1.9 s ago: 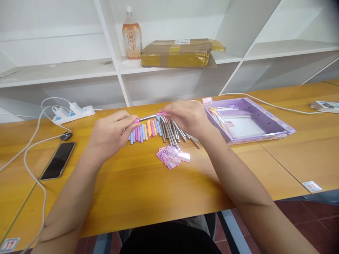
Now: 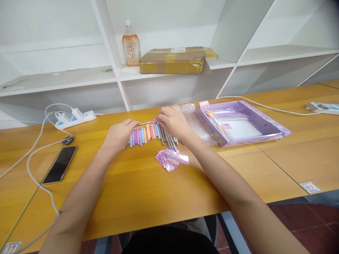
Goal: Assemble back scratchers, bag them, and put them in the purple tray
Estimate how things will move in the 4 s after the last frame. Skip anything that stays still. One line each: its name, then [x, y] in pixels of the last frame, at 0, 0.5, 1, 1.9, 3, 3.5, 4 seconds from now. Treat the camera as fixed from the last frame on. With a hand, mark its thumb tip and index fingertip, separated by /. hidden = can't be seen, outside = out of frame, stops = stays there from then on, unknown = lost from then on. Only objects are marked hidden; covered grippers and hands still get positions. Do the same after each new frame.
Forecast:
pink telescopic back scratcher: [145, 123] [148, 112] [154, 113] [156, 113] [147, 128] [147, 128] [145, 125]
left hand: [136, 128]/[138, 126] [108, 121]/[113, 119] [105, 123]/[108, 121] [109, 123]/[114, 122] [141, 135]/[148, 128] [142, 131]/[145, 129] [139, 128]/[139, 128]
right hand: [156, 119]/[158, 122] [189, 104]/[188, 107] [202, 104]/[201, 105] [204, 105]/[201, 107] [152, 127]/[154, 130] [153, 125]/[154, 128] [155, 122]/[158, 125]

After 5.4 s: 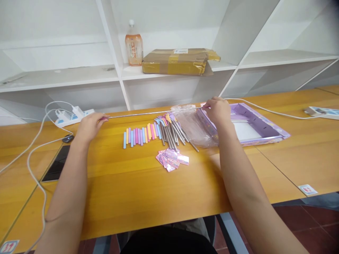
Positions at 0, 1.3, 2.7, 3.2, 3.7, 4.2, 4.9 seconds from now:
pink telescopic back scratcher: [155, 112] [148, 127] [157, 108] [155, 108] [155, 107] [151, 112] [147, 123]
left hand: [107, 120]/[109, 119] [144, 129]/[145, 130] [104, 117]/[105, 117] [104, 115]/[104, 114] [104, 116]/[107, 116] [127, 120]/[132, 117] [140, 128]/[141, 127]
right hand: [206, 107]/[203, 108] [153, 124]/[157, 127] [213, 99]/[210, 102] [211, 100]/[209, 102] [210, 97]/[206, 101] [180, 103]/[177, 111] [165, 118]/[168, 115]

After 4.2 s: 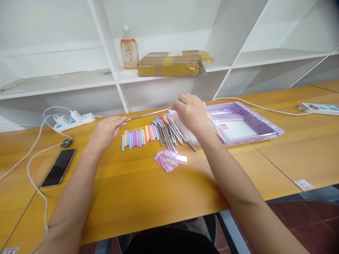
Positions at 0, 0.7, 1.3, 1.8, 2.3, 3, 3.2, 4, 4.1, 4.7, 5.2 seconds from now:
pink telescopic back scratcher: [148, 114] [144, 125] [132, 126] [133, 126] [134, 128] [148, 129] [148, 124] [149, 127] [148, 127] [147, 127] [133, 118]
clear plastic bag: hidden hidden hidden hidden [202, 121] [149, 114] [143, 118] [114, 112] [114, 111] [127, 115] [111, 110]
left hand: [125, 123]/[129, 120] [137, 130]/[138, 130] [132, 129]/[132, 124] [133, 130]/[134, 126] [134, 131]/[135, 127] [152, 133]/[151, 139] [153, 135]/[151, 139] [118, 110]/[120, 116] [117, 110]/[118, 116] [132, 116]/[131, 118] [112, 107]/[114, 111]
right hand: [176, 105]/[174, 113] [162, 120]/[165, 117] [194, 125]/[197, 121] [201, 116]/[202, 116] [206, 110]/[203, 112] [155, 118]/[158, 120] [152, 115]/[154, 122] [150, 127]/[155, 137] [149, 128]/[154, 138] [145, 129]/[151, 136] [156, 133]/[157, 139]

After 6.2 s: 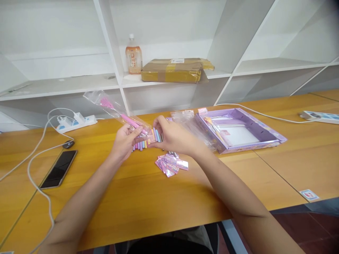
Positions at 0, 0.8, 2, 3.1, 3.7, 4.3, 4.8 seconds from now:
pink telescopic back scratcher: [123, 116] [126, 118] [141, 123] [145, 199] [147, 209] [148, 207] [147, 205]
clear plastic bag: [118, 113] [121, 114] [137, 118] [146, 204] [149, 212] [150, 211] [149, 208]
pink label card: [182, 164] [182, 164] [182, 164] [182, 165] [163, 173] [141, 156] [140, 157]
left hand: [146, 126]/[142, 126] [147, 128]/[144, 128] [154, 142]/[152, 143] [136, 156]/[135, 160] [140, 158]/[139, 163] [144, 166]/[144, 161] [143, 166]/[145, 160]
right hand: [149, 145]/[156, 130] [156, 137]/[156, 139] [150, 139]/[155, 137] [178, 164]/[183, 160] [163, 177]/[169, 173] [141, 156]/[143, 155] [143, 154]/[146, 156]

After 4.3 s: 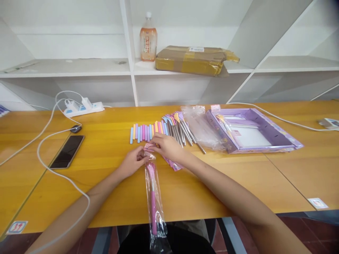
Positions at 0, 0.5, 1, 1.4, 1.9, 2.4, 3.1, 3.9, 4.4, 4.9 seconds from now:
pink telescopic back scratcher: [153, 196] [152, 194] [153, 193] [153, 192] [153, 192] [153, 189] [153, 189] [152, 188] [148, 182] [174, 140]
clear plastic bag: [155, 200] [154, 197] [155, 196] [154, 195] [155, 195] [155, 193] [155, 194] [153, 193] [149, 185] [174, 136]
pink label card: [150, 147] [149, 148] [151, 148] [151, 147] [151, 148] [151, 147] [151, 151] [149, 151] [143, 144] [167, 103]
left hand: [151, 158]/[150, 152] [150, 157]/[152, 151] [149, 156]/[151, 151] [150, 155]/[152, 150] [149, 154]/[149, 148] [149, 157]/[151, 143] [149, 159]/[153, 148] [146, 152]/[145, 151] [139, 144]/[136, 147] [129, 140]/[132, 140]
right hand: [149, 147]/[150, 146] [151, 146]/[154, 147] [150, 147]/[153, 146] [150, 148]/[154, 147] [151, 143]/[153, 146] [151, 140]/[154, 144] [151, 140]/[152, 143] [149, 151]/[152, 153] [143, 153]/[153, 156] [168, 133]/[176, 137]

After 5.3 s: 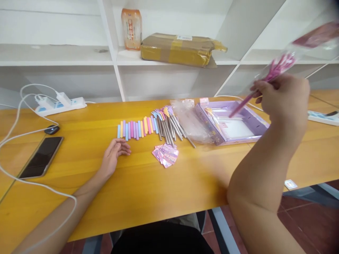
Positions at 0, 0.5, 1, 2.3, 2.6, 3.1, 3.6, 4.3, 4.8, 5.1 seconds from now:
pink telescopic back scratcher: [260, 87] hidden hidden hidden [215, 123] stops
clear plastic bag: [275, 73] hidden hidden hidden [215, 121] stops
pink label card: [318, 35] hidden hidden hidden [206, 103] stops
light blue handle grip: [119, 131] [119, 131] [119, 131] [119, 131] [115, 135] [106, 143] [108, 143] [111, 144] [111, 143] [134, 148]
metal scratcher rod with blue claw: hidden hidden hidden hidden hidden hidden hidden [172, 125] [169, 122] [188, 114]
left hand: [120, 142]/[125, 143] [121, 142]/[125, 144] [123, 143]/[127, 144] [115, 138]/[119, 135] [117, 141]/[118, 141] [110, 145]/[105, 138] unknown

